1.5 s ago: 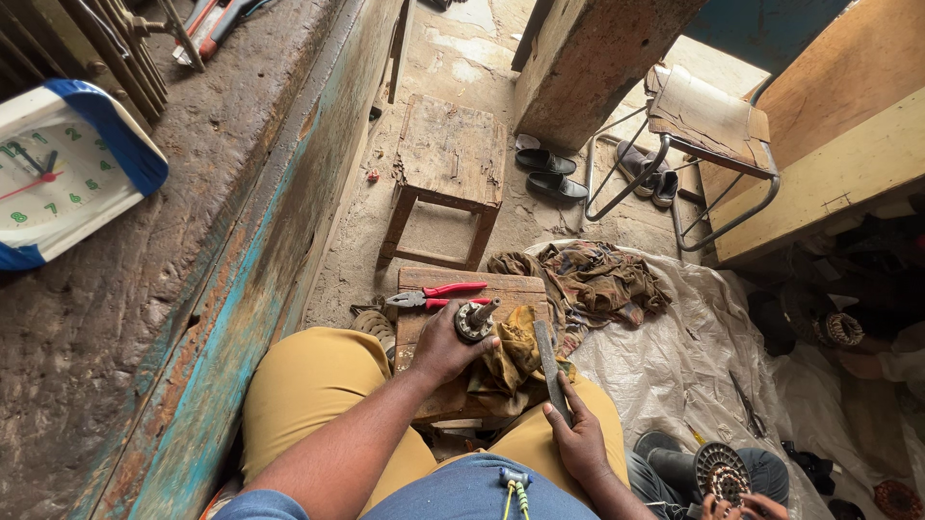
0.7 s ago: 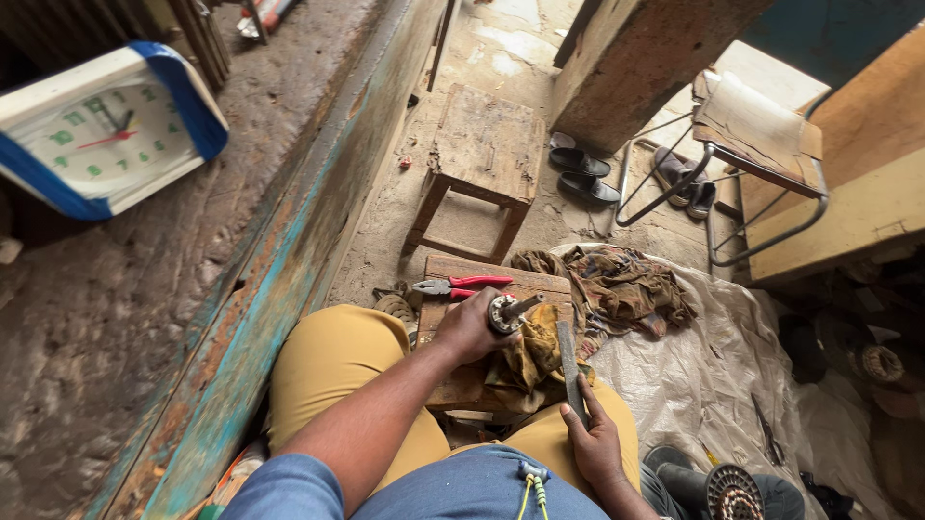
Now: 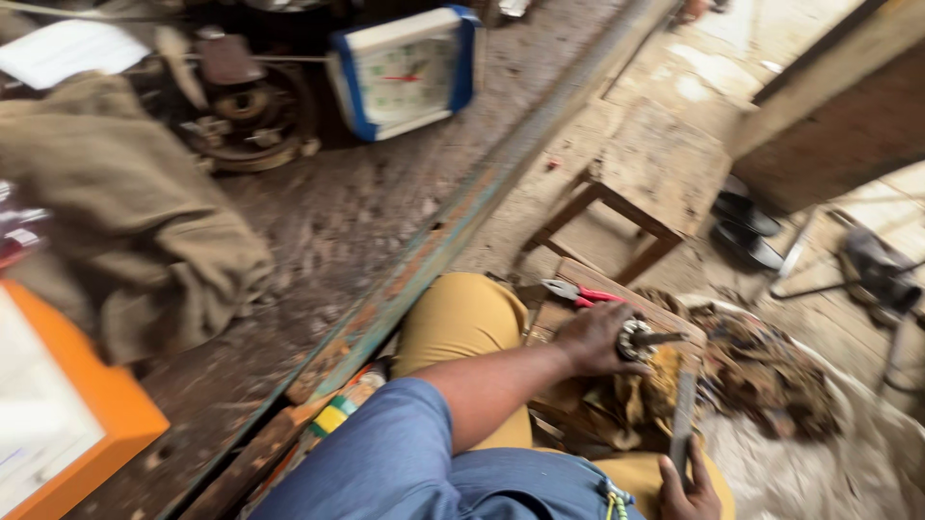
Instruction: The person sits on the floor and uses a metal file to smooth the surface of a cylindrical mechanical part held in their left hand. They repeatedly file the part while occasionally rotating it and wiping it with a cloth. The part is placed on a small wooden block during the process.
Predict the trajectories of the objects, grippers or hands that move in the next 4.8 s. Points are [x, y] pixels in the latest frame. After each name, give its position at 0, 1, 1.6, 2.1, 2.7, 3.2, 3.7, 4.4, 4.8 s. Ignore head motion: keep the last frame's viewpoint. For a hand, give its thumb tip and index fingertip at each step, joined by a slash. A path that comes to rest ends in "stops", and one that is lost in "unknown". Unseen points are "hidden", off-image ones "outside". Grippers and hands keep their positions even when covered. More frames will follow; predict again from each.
flat metal file: [682, 425] [662, 447] [666, 442] [662, 442] [674, 411] [656, 391] [632, 313] [645, 318] [662, 363]
cylindrical metal rotor with shaft and bearing: [632, 341] [641, 354] [649, 356] [650, 358] [648, 352] [646, 339] [634, 334] [644, 334] [641, 331]
left hand: [647, 374]/[637, 312] [639, 388]/[620, 340] [635, 389]/[623, 338] [630, 388]/[622, 334] [628, 378]/[627, 329] [632, 376]/[620, 324] [617, 374]/[614, 333] [624, 369]/[622, 327] [627, 372]/[615, 317]
right hand: [664, 463]/[693, 439] [641, 478]/[670, 457] [644, 471]/[674, 450] [643, 475]/[673, 454] [659, 466]/[683, 432] [665, 449]/[669, 412] [647, 361]/[654, 329] [652, 364]/[661, 336] [683, 422]/[678, 387]

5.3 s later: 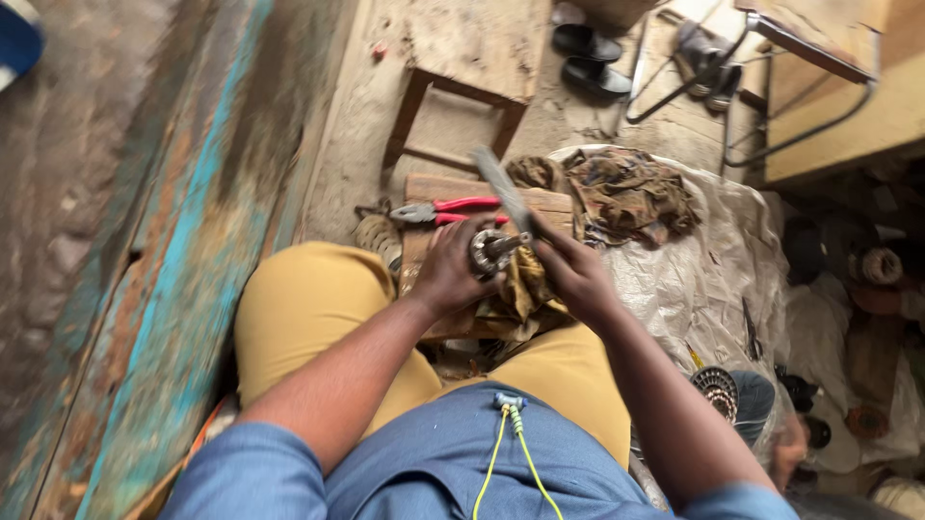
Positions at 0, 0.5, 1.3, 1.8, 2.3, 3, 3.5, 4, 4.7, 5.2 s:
flat metal file: [507, 198] [513, 160] [559, 240] [531, 278] hidden hidden hidden hidden hidden hidden
dirty yellow cloth: [526, 286] [526, 286] [526, 286] [558, 297] [536, 312] [492, 357] [494, 357] [520, 384] [530, 399] [560, 354]
left hand: [506, 282]/[490, 217] [491, 270]/[459, 207] [496, 251]/[464, 232] [522, 300]/[504, 288] [513, 322]/[506, 306] [526, 349]/[536, 321] [532, 354]/[537, 337] [553, 351]/[561, 292] [553, 252]/[577, 262] [559, 240]/[583, 272]
right hand: [535, 243]/[531, 208] [521, 229]/[516, 198] [541, 278]/[551, 247] [535, 300]/[543, 258] [554, 284]/[558, 274] [519, 352]/[514, 333] [522, 351]/[518, 325] [555, 276]/[531, 269] [512, 373]/[536, 290] [612, 303]/[626, 242]

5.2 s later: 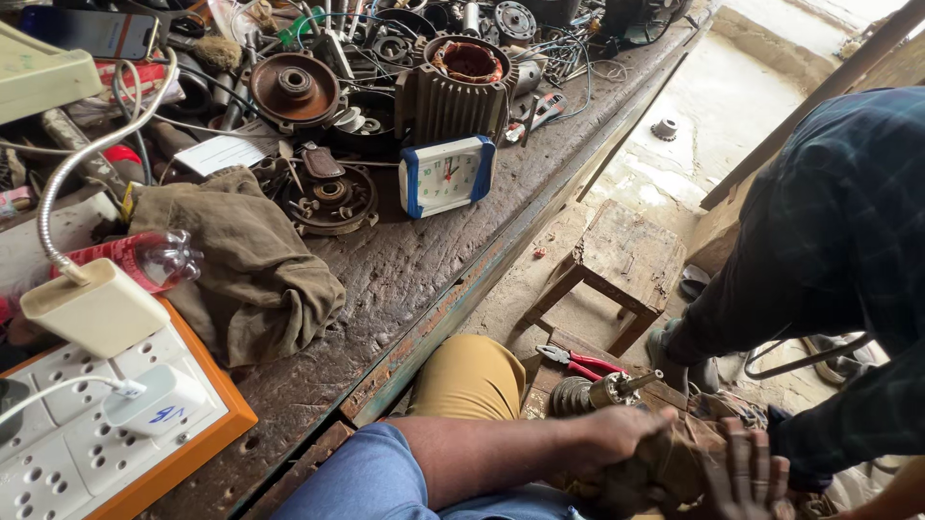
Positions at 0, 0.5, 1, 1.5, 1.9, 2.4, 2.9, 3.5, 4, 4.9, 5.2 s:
flat metal file: hidden hidden [580, 440] [580, 440] [580, 440] [580, 440] [583, 431] [617, 450] [661, 458] [525, 310] [526, 326]
dirty yellow cloth: [661, 469] [661, 479] outside outside outside [648, 481] [712, 515] outside [625, 432] [626, 441] [625, 442]
left hand: [665, 414]/[680, 452] outside/[729, 491] [617, 469]/[617, 461] [597, 426]/[597, 434] [568, 373]/[565, 383] [570, 381]/[558, 388] [555, 459]/[554, 446] [608, 460]/[612, 473] [618, 403]/[602, 439] [544, 329]/[544, 332] [539, 340]/[541, 346]
right hand: [702, 496]/[724, 449] [647, 502]/[621, 475] outside outside outside [634, 492]/[641, 475] [692, 516]/[700, 505] outside/[707, 518] [623, 449]/[629, 430] [619, 487]/[620, 464] [615, 481]/[618, 444]

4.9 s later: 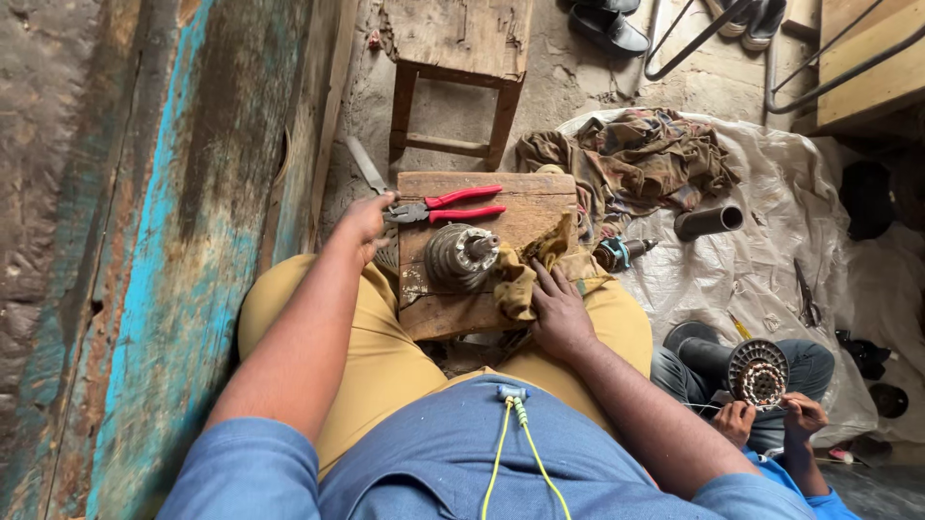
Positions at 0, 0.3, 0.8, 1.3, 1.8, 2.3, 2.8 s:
flat metal file: [371, 175] [387, 188] [385, 157] [367, 87] [354, 101] [406, 122] [431, 180]
dirty yellow cloth: [529, 270] [528, 273] [529, 274] [472, 160] [459, 182] [642, 182] [664, 285]
red-handled pliers: [437, 208] [437, 209] [440, 200] [411, 149] [398, 154] [447, 165] [448, 193]
left hand: [390, 197]/[396, 198] [398, 208]/[405, 211] [400, 194]/[404, 195] [364, 148]/[373, 147] [349, 151]/[359, 150] [393, 168]/[393, 175] [412, 230]/[403, 228]
right hand: [539, 317]/[533, 294] [533, 314]/[523, 276] [551, 296]/[535, 266] [488, 171]/[492, 142] [476, 201]/[464, 184] [664, 214]/[664, 185] [680, 314]/[684, 280]

